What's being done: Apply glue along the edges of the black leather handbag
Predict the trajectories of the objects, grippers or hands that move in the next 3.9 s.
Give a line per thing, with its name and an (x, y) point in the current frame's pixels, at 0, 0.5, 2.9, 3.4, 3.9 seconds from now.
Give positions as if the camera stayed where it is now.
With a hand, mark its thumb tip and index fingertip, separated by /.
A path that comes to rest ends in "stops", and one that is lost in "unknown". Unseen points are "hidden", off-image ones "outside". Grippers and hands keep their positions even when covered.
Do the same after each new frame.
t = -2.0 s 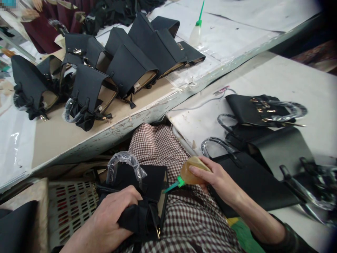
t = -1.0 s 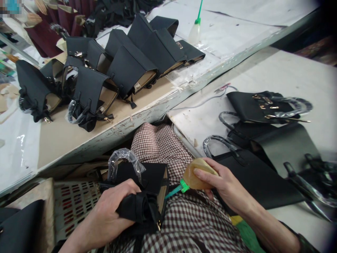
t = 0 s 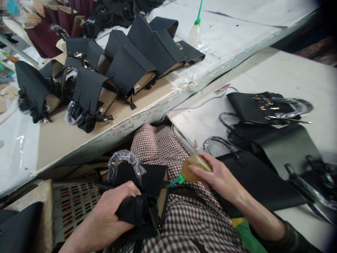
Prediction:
amber glue bottle with green nozzle: (194, 169) (203, 163) hidden (187, 167) hidden
black leather handbag: (140, 197) (137, 196) (130, 198) (128, 186) (139, 162)
left hand: (138, 207)/(133, 211) (131, 205)/(126, 204) (96, 190)/(96, 175) (125, 204)/(107, 184) (152, 182)/(146, 161)
right hand: (189, 165)/(192, 161) (201, 160)/(198, 158) unknown

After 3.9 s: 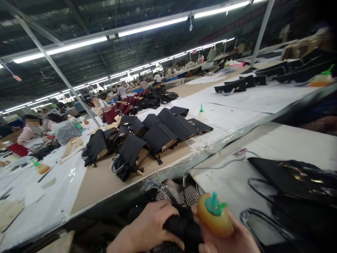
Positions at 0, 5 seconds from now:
black leather handbag: (171, 219) (159, 240)
left hand: (186, 248)/(177, 220) (151, 203)/(149, 197)

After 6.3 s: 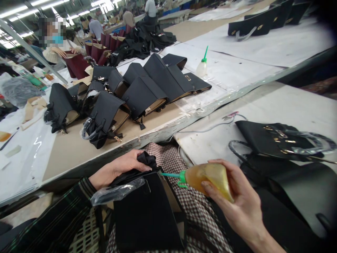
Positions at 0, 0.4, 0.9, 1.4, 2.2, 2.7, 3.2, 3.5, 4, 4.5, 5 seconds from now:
amber glue bottle with green nozzle: (207, 179) (208, 182) (208, 185) (205, 184) (213, 187) (213, 188) (215, 193) (217, 200) (219, 208) (211, 191) (208, 198)
left hand: (152, 172)/(152, 163) (153, 173)/(152, 164) (155, 174)/(155, 165) (156, 175)/(154, 167) (157, 176)/(156, 168) (157, 178)/(157, 168) (158, 177)/(156, 168) (158, 176)/(155, 168) (158, 176)/(156, 168) (148, 186)/(143, 175) (139, 214)/(141, 215)
right hand: (203, 180)/(211, 163) (203, 181)/(212, 165) (201, 188)/(206, 168) (200, 187)/(206, 167) (204, 189)/(210, 171) (203, 189)/(210, 171) (206, 197)/(212, 177) (207, 201)/(211, 182) (208, 209)/(209, 189) (205, 186)/(206, 178) (202, 197)/(207, 184)

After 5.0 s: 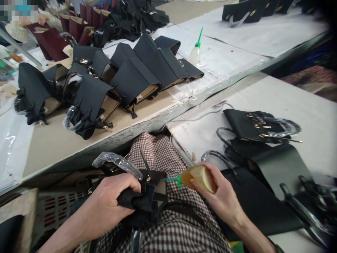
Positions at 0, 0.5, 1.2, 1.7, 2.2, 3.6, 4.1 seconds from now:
amber glue bottle with green nozzle: (197, 179) (196, 179) (194, 189) (198, 189) (195, 205) (203, 212) (202, 208)
black leather handbag: (137, 198) (135, 198) (134, 202) (132, 207) (129, 208) (128, 204) (132, 196)
left hand: (133, 199)/(134, 199) (130, 199)/(133, 199) (128, 206)/(131, 207) (122, 218)/(129, 230) (121, 220)/(128, 230) (122, 210)/(120, 217) (124, 205)/(118, 210)
right hand: (192, 178)/(197, 166) (190, 178)/(195, 168) (190, 187)/(193, 177) (194, 182)/(193, 182) (190, 196)/(187, 196) (202, 206)/(197, 195) (202, 199)/(192, 194)

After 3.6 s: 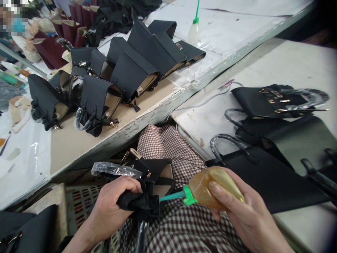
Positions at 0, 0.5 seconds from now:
black leather handbag: (141, 188) (143, 181)

